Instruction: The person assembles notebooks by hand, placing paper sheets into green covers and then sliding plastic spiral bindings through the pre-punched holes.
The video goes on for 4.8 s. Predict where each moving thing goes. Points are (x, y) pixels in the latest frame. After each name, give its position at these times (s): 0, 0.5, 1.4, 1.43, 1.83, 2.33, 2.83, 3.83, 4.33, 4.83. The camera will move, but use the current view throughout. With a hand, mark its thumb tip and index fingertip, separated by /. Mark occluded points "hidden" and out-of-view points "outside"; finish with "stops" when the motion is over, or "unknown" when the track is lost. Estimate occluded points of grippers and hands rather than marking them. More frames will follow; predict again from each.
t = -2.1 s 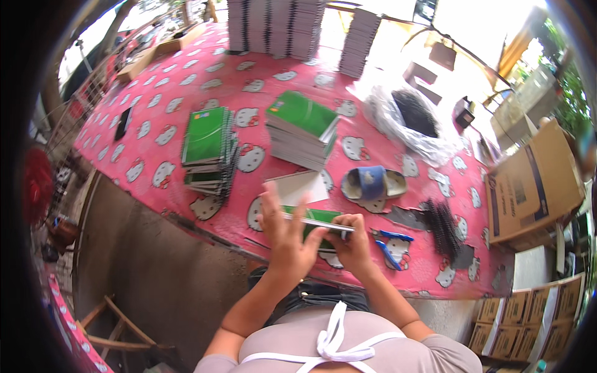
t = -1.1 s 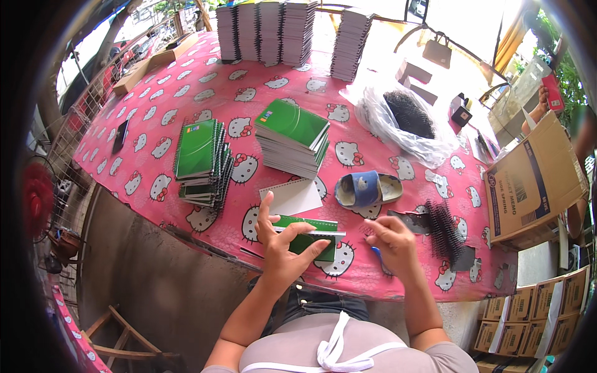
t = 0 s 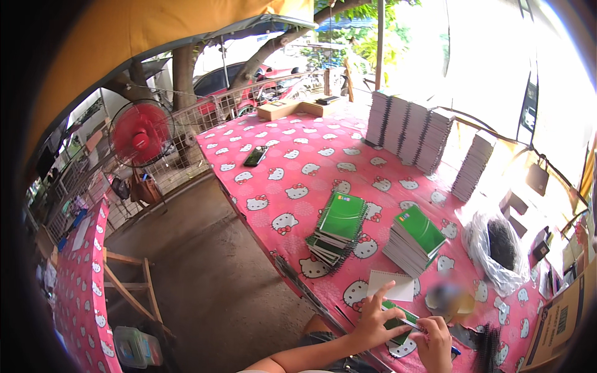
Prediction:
blue slide sandal: (450, 301) (450, 299) (429, 309) (441, 302) (428, 296) (459, 292) (448, 305) stops
green pocket notebook: (403, 320) (403, 321) (403, 323) (402, 320) (392, 320) (395, 319) (387, 318) (384, 310) stops
black plastic spiral coil: (427, 331) hidden hidden hidden (407, 318) (409, 321) (410, 320) (413, 317) (413, 316) (415, 322)
left hand: (407, 326)/(403, 315) (404, 325)/(403, 315) (399, 327)/(399, 314) (397, 324)/(397, 310) (379, 310)/(386, 298) (380, 309)/(386, 299) (386, 318)/(391, 311) (379, 319)/(373, 313) (376, 317)/(370, 310) (378, 315)/(372, 307)
right hand: (415, 333)/(420, 323) (451, 318)/(462, 301) (437, 311)/(444, 301) (434, 312)/(442, 301) (421, 311)/(427, 294) (464, 304)/(469, 297) (392, 332)/(397, 307) (387, 320)/(388, 317) stops

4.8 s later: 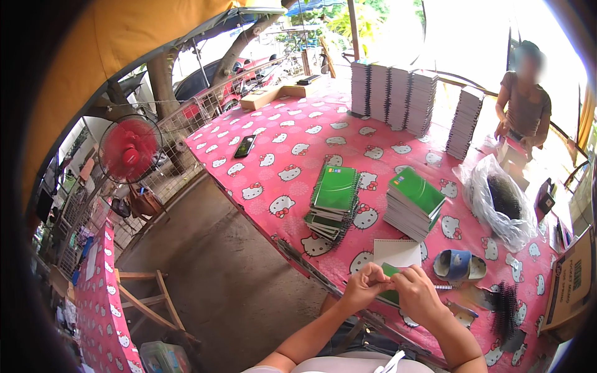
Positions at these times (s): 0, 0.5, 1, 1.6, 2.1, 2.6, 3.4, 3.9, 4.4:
green pocket notebook: (392, 276) (410, 255) (333, 186) stops
black plastic spiral coil: (427, 287) (412, 242) (319, 181) (319, 181) hidden hidden hidden hidden hidden
black plastic spiral coil: hidden hidden hidden hidden hidden (513, 297) (442, 302) (448, 304) (427, 301)
left hand: (388, 284)/(381, 277) (375, 254)/(377, 241) (308, 190)/(303, 188) (380, 279)/(364, 252) (397, 289)/(404, 271) (407, 289)/(412, 282) (414, 296)/(415, 286) stops
right hand: (395, 289)/(394, 284) (395, 309)/(411, 290) (417, 288)/(430, 282) (420, 290)/(431, 284) (400, 292)/(413, 284) (513, 298)/(518, 291) (425, 302)/(432, 290) (421, 297)/(430, 290) (466, 279)/(476, 264)

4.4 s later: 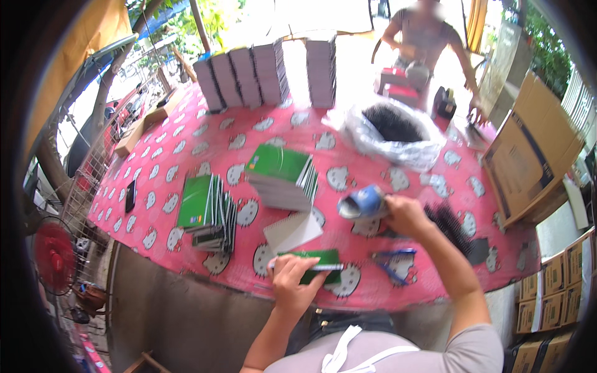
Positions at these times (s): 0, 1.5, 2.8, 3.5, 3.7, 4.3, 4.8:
blue slide sandal: (366, 203) (345, 212) stops
black plastic spiral coil: (343, 267) (324, 255) (324, 254) hidden hidden hidden hidden
left hand: (325, 272)/(316, 263) (304, 266)/(298, 255) (309, 262)/(301, 257) (307, 265)/(299, 260) (308, 265)/(300, 261) (318, 270)/(309, 263) (311, 272)/(295, 260)
right hand: (382, 220)/(385, 201) (361, 215)/(358, 196) (325, 258)/(319, 251) (314, 264)/(314, 253) (313, 264)/(317, 254) (324, 288)/(332, 266) (319, 287)/(326, 272)

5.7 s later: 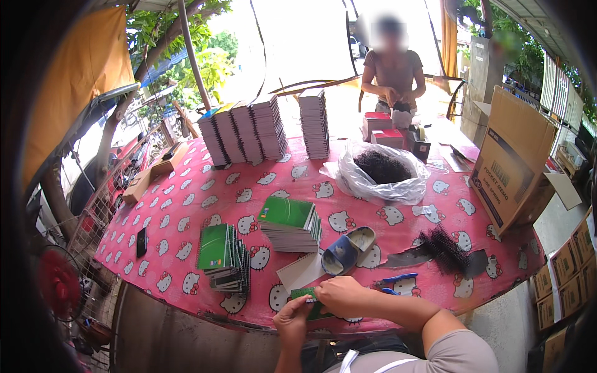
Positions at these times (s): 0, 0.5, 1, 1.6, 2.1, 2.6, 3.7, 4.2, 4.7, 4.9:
green pocket notebook: (308, 299) (312, 301) (316, 304) (218, 248) (210, 251) stops
green pocket notebook: (326, 311) (326, 311) (326, 311) (326, 311) (323, 296) (312, 297) (315, 299) (315, 300) (321, 300) (320, 299)
black plastic spiral coil: hidden hidden (318, 296) (233, 241) (223, 248) hidden hidden hidden hidden hidden
black plastic spiral coil: hidden hidden hidden hidden hidden (404, 251) (356, 294) (353, 293) (350, 294) (349, 298)
left hand: (308, 306)/(306, 298) (311, 307)/(308, 298) (318, 301)/(307, 292) (220, 216)/(225, 215) (295, 305)/(273, 281) (332, 300)/(331, 294) (337, 302)/(333, 295) (336, 301)/(332, 293) (337, 304)/(328, 294) (340, 304)/(329, 296)
right hand: (322, 318)/(323, 299) (314, 307)/(310, 298) (319, 301)/(313, 296) (352, 292)/(352, 279) (351, 296)/(353, 285) (402, 260)/(408, 250) (359, 290)/(350, 284) (353, 297)/(348, 287) (365, 254)/(358, 235) (371, 261)/(363, 239)

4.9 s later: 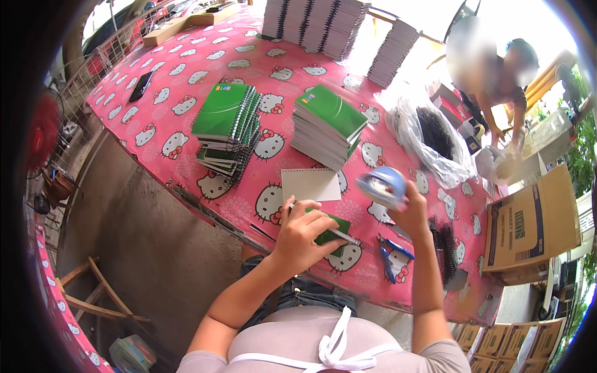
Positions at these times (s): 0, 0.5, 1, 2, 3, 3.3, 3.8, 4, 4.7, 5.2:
blue slide sandal: (383, 188) (406, 223) (353, 202) (399, 187) stops
blue-handled cutting pliers: (392, 255) (392, 255) (392, 255) (353, 258) (403, 257) stops
green pocket notebook: (323, 226) (329, 233) (319, 224) (309, 212) (222, 109) stops
green pocket notebook: (325, 238) (325, 238) (325, 238) (325, 238) (325, 238) (319, 227) (331, 228) (334, 226) stops
black plastic spiral coil: (359, 243) (355, 243) (335, 227) (325, 217) (201, 103) (201, 103) hidden hidden hidden hidden
black plastic spiral coil: hidden hidden hidden hidden hidden hidden hidden (427, 231) (407, 227) (377, 244)
left hand: (340, 242)/(335, 227) (332, 234)/(334, 214) (309, 218)/(307, 200) (318, 241)/(314, 232) (186, 116)/(181, 126) (255, 191)/(218, 163) (328, 239)/(332, 218) (339, 235)/(338, 230) (345, 241)/(340, 233) (345, 242)/(341, 233)
right hand: (386, 212)/(391, 185) (376, 218)/(381, 198) (359, 213)/(363, 197) (349, 269)/(359, 245) (348, 240)/(364, 221) (340, 235)/(356, 218) (332, 242)/(340, 234) (399, 234)/(411, 228) (401, 232)/(405, 219) (368, 247)/(370, 232)

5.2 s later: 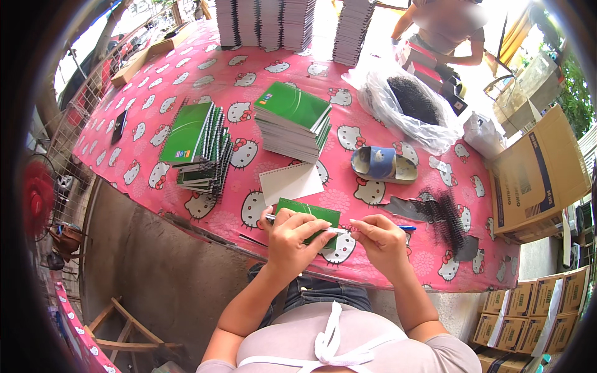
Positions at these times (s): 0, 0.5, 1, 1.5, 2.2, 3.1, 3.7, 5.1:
blue slide sandal: (383, 165) (383, 165) (383, 165) (363, 216) (348, 187) (382, 160) stops
blue-handled cutting pliers: (406, 228) (406, 228) (406, 228) (406, 228) (406, 228) (359, 249) (354, 241) (387, 235)
green pocket notebook: (308, 225) (306, 223) (301, 227) (303, 220) (304, 225) (295, 215) (281, 204) (195, 128)
green pocket notebook: (322, 239) (322, 239) (322, 239) (322, 239) (322, 239) (322, 239) (322, 239) (305, 220)
black plastic spiral coil: (368, 229) (364, 229) (353, 236) (345, 231) (333, 224) (313, 218) (291, 198) (214, 127)
left hand: (332, 234)/(326, 226) (331, 234)/(326, 224) (325, 237)/(323, 225) (332, 239)/(323, 222) (293, 221)/(285, 201) (308, 239)/(298, 233) (279, 218)/(267, 213) (310, 231)/(314, 217)
right hand: (358, 234)/(357, 219) (343, 236)/(349, 222) (365, 210)/(370, 193) (368, 224)/(364, 205) (344, 204)/(343, 184) (360, 259)/(367, 234) (357, 248)/(357, 237) (331, 233)/(336, 223)

